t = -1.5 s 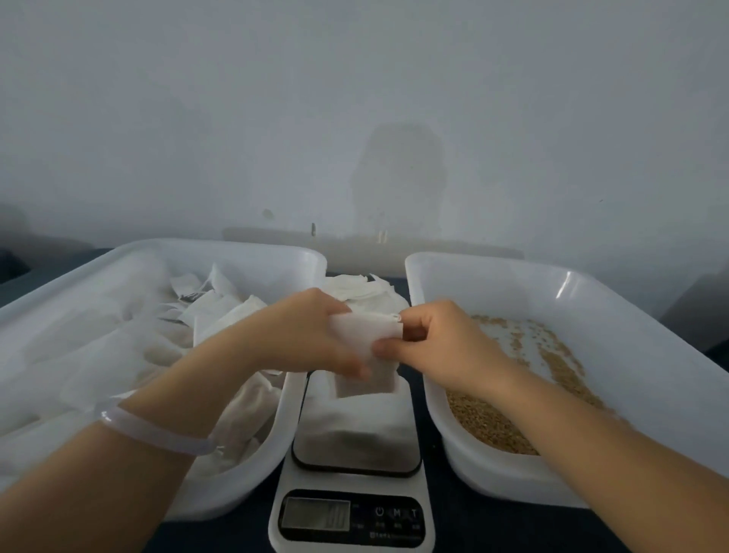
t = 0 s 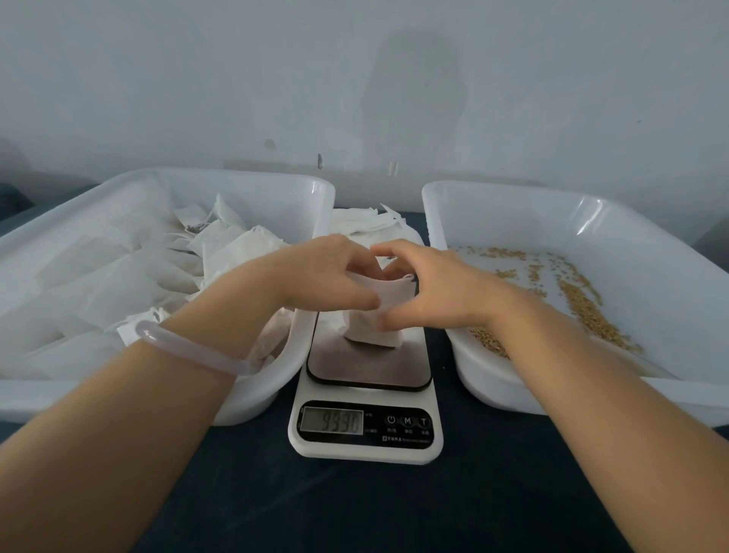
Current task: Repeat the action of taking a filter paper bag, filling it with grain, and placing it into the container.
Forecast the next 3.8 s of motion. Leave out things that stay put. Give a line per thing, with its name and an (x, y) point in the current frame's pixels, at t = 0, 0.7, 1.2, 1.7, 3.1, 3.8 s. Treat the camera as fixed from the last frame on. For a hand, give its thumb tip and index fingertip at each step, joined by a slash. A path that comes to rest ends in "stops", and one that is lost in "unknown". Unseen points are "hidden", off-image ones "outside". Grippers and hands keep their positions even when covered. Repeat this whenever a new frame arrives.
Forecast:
white filter paper bag filled with grain: (377, 310) (378, 310) (377, 312) (378, 311) (376, 317) (275, 249)
left hand: (375, 301)/(390, 292) (368, 297)/(387, 291) (367, 297)/(387, 292) (364, 297)/(386, 293) (368, 295)/(382, 282) (271, 253)/(265, 256)
right hand: (370, 324)/(363, 245) (370, 323)/(360, 252) (373, 322)/(359, 254) (372, 321)/(360, 253) (382, 305)/(363, 270) (370, 269)/(378, 230)

